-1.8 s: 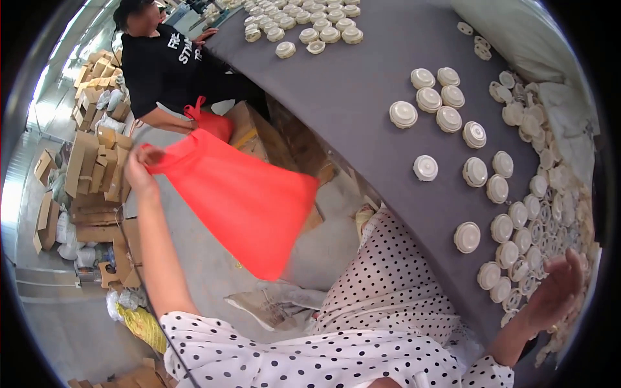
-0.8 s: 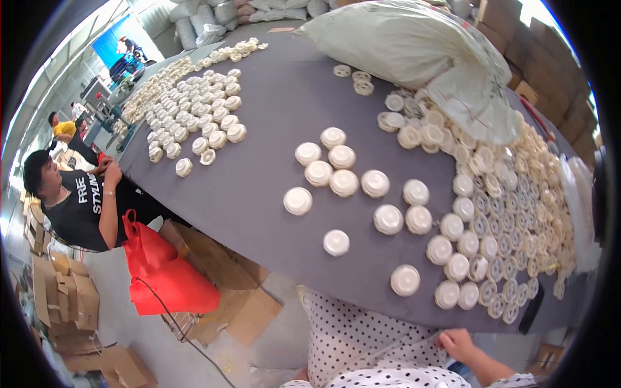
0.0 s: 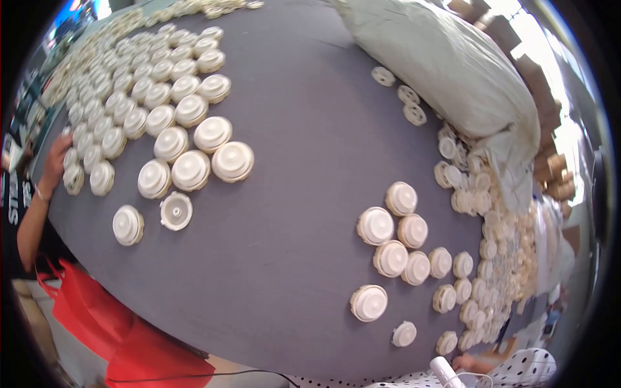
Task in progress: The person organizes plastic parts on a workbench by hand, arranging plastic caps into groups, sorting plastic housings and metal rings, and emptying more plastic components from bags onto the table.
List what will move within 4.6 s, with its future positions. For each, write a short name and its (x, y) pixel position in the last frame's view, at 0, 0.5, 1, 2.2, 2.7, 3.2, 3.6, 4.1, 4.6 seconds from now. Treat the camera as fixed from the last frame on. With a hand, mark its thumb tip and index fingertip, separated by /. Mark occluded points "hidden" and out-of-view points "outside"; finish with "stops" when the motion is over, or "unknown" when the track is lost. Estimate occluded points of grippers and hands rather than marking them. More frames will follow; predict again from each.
round white capped housing: (446, 342) (446, 342) (446, 342) (446, 342) (446, 342) (446, 342) (447, 338) (439, 327) (423, 332)
round white capped housing: (463, 264) (463, 264) (463, 264) (463, 264) (463, 264) (463, 264) (463, 264) (463, 264) (453, 239)
round white capped housing: (461, 290) (461, 290) (461, 290) (461, 290) (461, 290) (461, 290) (461, 290) (461, 290) (440, 267)
round white capped housing: (444, 298) (444, 298) (444, 298) (444, 298) (444, 298) (444, 298) (444, 298) (444, 298) (412, 286)
round white capped housing: (440, 262) (440, 262) (440, 262) (440, 262) (440, 262) (440, 262) (440, 262) (440, 262) (431, 252)
round white capped housing: (467, 340) (467, 340) (467, 340) (467, 340) (467, 340) (469, 337) (467, 332) (465, 316) (451, 305)
round white capped housing: (468, 309) (468, 309) (468, 309) (468, 309) (468, 309) (468, 309) (468, 309) (468, 309) (452, 279)
right hand: (451, 360)/(448, 365) (453, 358)/(449, 363) (450, 342)/(449, 346) (439, 375)/(439, 379) (447, 359)/(448, 360) (439, 340)/(465, 327) (420, 340)/(452, 319) (422, 332)/(451, 305) (426, 301)/(455, 277)

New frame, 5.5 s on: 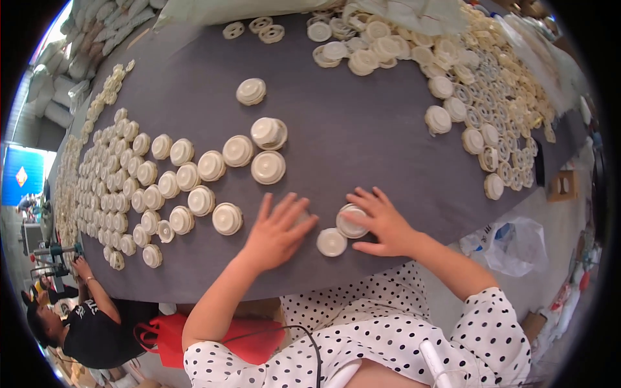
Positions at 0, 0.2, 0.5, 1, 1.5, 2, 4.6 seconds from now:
left hand: (298, 240)/(314, 217) (297, 238)/(308, 211) (300, 221)/(304, 212) (379, 313)/(380, 311) (366, 326)/(381, 309) (343, 346)/(345, 337) (239, 217)/(234, 193)
right hand: (358, 246)/(342, 213) (355, 236)/(347, 201) (426, 192)/(428, 160) (403, 256)/(397, 253) (365, 305)/(354, 309) (349, 327)/(341, 329) (406, 265)/(394, 267)

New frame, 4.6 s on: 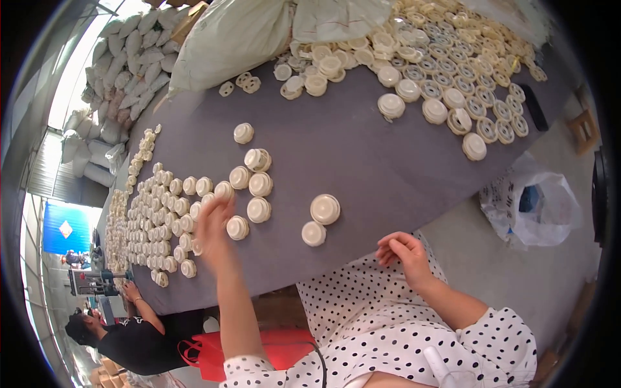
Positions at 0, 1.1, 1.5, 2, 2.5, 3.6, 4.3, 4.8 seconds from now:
left hand: (221, 211)/(218, 197) (267, 172)/(260, 156) (253, 179)/(248, 158) (292, 102)/(275, 83) (309, 66)/(304, 58) (315, 102)/(313, 88) (381, 184)/(398, 143) (468, 122)/(470, 87)
right hand: (389, 243)/(378, 247) (380, 232)/(377, 226) (381, 229)/(377, 224) (366, 73)/(375, 43) (387, 50)/(398, 36) (377, 100)/(377, 78) (502, 130)/(513, 117) (488, 118)/(500, 104)

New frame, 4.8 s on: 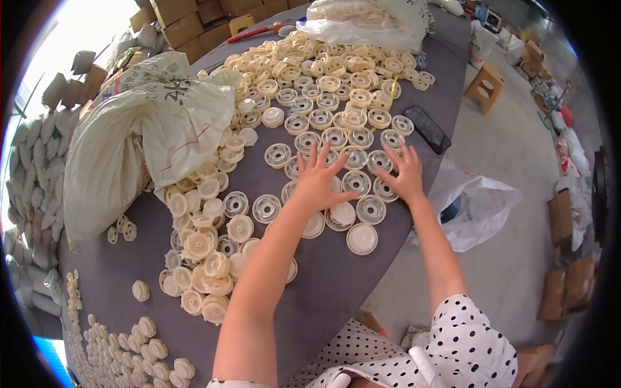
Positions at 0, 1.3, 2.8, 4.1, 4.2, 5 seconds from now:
round white capped housing: (362, 239) (362, 239) (267, 321) stops
white housing with metal ring: (371, 209) (371, 209) (371, 209) (300, 306) stops
left hand: (353, 197)/(344, 154) (229, 269)/(211, 246) (229, 335)/(208, 320) (247, 335)/(241, 327) (242, 335)/(235, 327) (235, 331)/(229, 322)
right hand: (378, 171)/(388, 147) (263, 248)/(265, 212) (278, 348)/(261, 336) (315, 301)/(306, 278) (307, 299)/(296, 276) (274, 301)/(259, 282)

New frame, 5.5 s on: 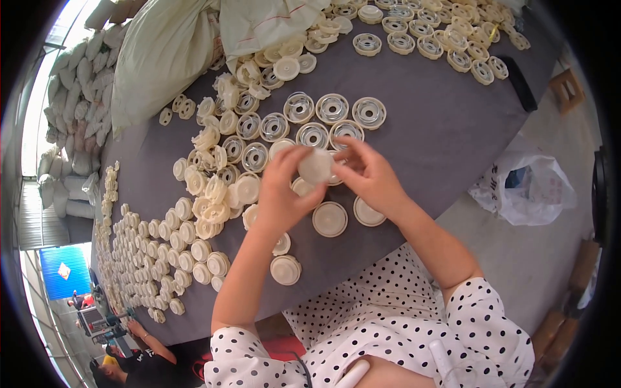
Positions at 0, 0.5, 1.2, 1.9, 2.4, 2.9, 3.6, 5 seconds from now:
small white plastic lid: (315, 166) (309, 140) stops
small white plastic lid: (280, 243) (280, 243) (273, 239) (245, 154) (253, 155) stops
small white plastic lid: hidden hidden hidden (256, 217) (256, 217) (258, 215) (249, 250) (272, 128)
left hand: (321, 183)/(312, 151) (305, 159)/(302, 141) (281, 238)/(264, 230) (259, 154)/(241, 134) (252, 171)/(253, 159) (256, 219)/(256, 195) (246, 254)/(244, 250) (253, 155)/(247, 145)
right hand: (336, 170)/(334, 147) (403, 180)/(406, 155) (405, 172)/(401, 156) (406, 178)/(400, 167) (404, 178)/(399, 167) (403, 177)/(397, 167) (404, 177)/(397, 169) (406, 182)/(398, 176)

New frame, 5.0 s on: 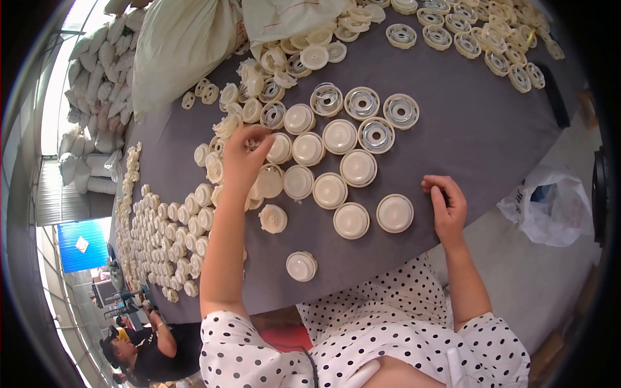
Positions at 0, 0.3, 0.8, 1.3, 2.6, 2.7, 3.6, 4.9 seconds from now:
small white plastic lid: (273, 218) (273, 217) (249, 141) (270, 116) stops
small white plastic lid: hidden hidden (273, 218) (273, 218) (268, 225) (267, 226) (306, 73) (325, 100)
left hand: (276, 146)/(271, 134) (281, 225)/(270, 204) (253, 144)/(240, 131) (271, 128)/(261, 116) (273, 237)/(276, 206) (267, 237)/(273, 210) (301, 73)/(292, 68) (274, 199)/(266, 171)

